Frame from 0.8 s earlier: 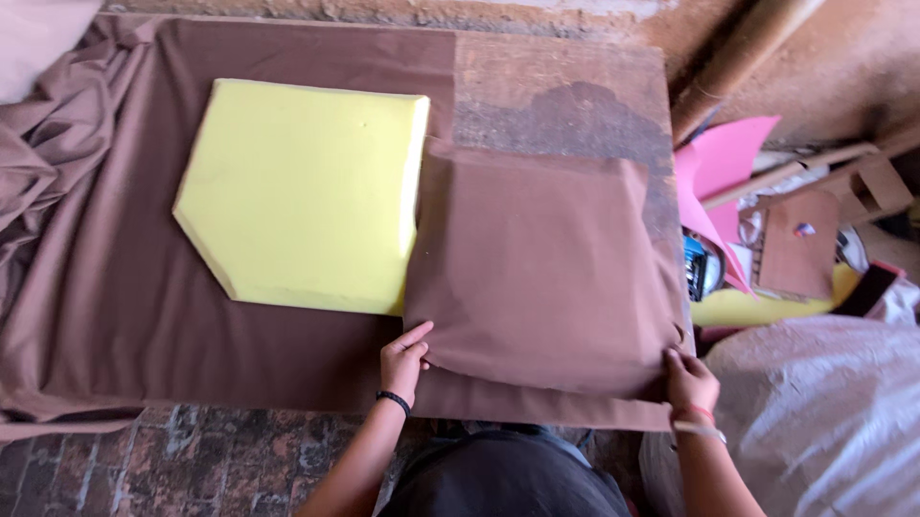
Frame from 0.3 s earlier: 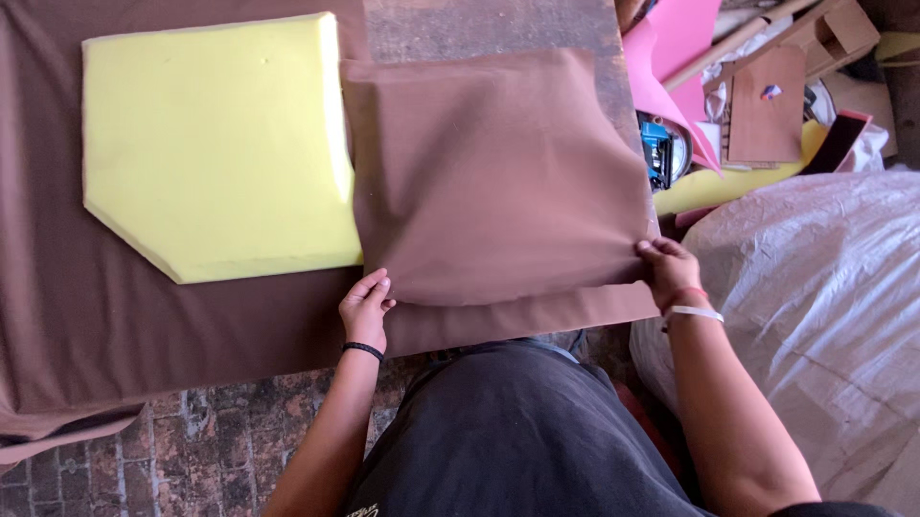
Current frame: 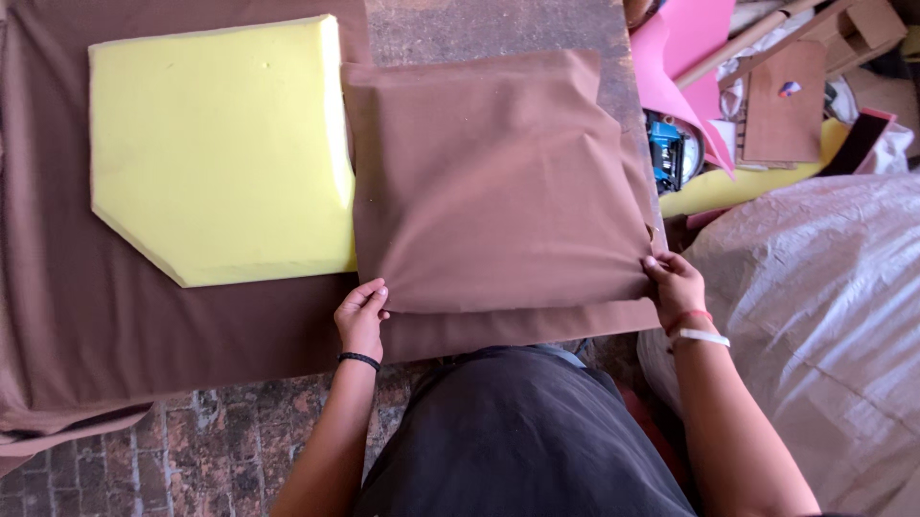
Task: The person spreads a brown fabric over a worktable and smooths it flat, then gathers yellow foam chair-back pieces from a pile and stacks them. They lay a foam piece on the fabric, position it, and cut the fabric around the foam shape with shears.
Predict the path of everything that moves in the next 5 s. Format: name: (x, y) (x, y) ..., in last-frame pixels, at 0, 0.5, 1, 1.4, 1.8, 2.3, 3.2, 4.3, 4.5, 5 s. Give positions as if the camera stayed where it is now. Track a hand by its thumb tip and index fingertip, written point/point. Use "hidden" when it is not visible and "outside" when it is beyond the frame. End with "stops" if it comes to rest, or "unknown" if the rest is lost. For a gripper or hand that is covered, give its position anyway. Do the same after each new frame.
brown fabric-covered square panel: (496, 187) (488, 199) (479, 213) (495, 228) (499, 234) (488, 236) (471, 175) (454, 160) (469, 174) (328, 195)
left hand: (384, 290)/(382, 282) (374, 274)/(361, 274) (349, 249)/(344, 257) (359, 120)/(338, 124) (345, 99)/(319, 84) (505, 199)/(488, 153) (395, 225)/(349, 240) (375, 343)/(375, 323) (383, 323)/(375, 310) (217, 372)/(239, 352)
right hand: (646, 256)/(645, 252) (620, 233)/(621, 235) (606, 171)/(606, 162) (586, 86)/(601, 76) (592, 75)/(612, 60) (614, 179)/(615, 175) (556, 225)/(572, 223) (530, 183)/(548, 144) (532, 200)/(542, 173) (368, 222)/(373, 201)

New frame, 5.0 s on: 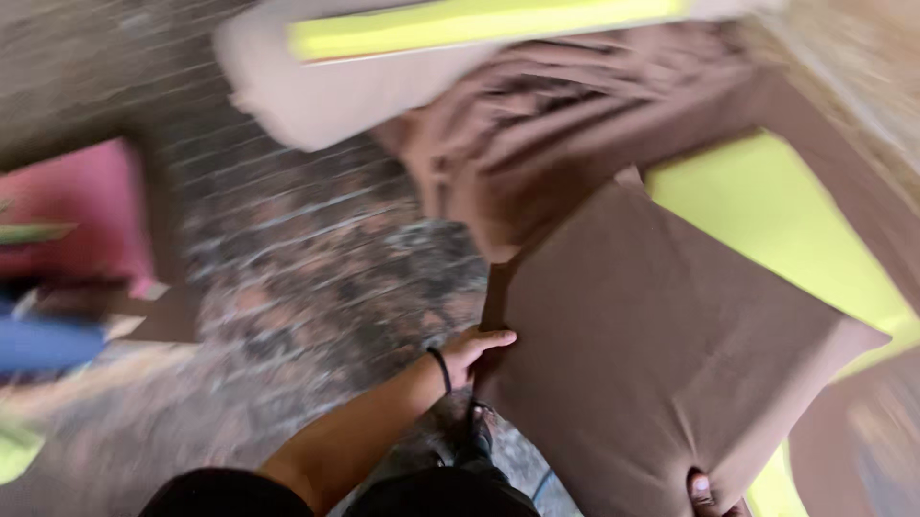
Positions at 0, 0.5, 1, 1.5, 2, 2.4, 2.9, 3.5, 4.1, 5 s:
brown fabric-covered square panel: (661, 352) (368, 207) (272, 210) (195, 164) (72, 206) (72, 206) (72, 206) hidden hidden hidden
yellow L-shaped foam piece: (769, 223) (769, 223) (769, 223) (769, 223) (769, 223) (769, 223) (769, 223) (769, 223) (769, 223) (729, 350)
left hand: (513, 337)/(519, 335) (206, 306)/(237, 287) (93, 243)/(127, 238) (93, 201)/(111, 213) (112, 248)/(114, 257) (133, 242)/(137, 247) (161, 194)/(171, 195) (366, 305)/(377, 301) (578, 420)/(594, 398) (622, 301)/(607, 277)
right hand: (690, 437)/(698, 423) (428, 235)/(445, 225) (283, 193)/(309, 197) (172, 128)/(186, 129) (88, 178)/(95, 176) (195, 166)/(198, 168) (208, 167)/(207, 164) (408, 397)/(416, 395) outside (656, 512)/(739, 506)

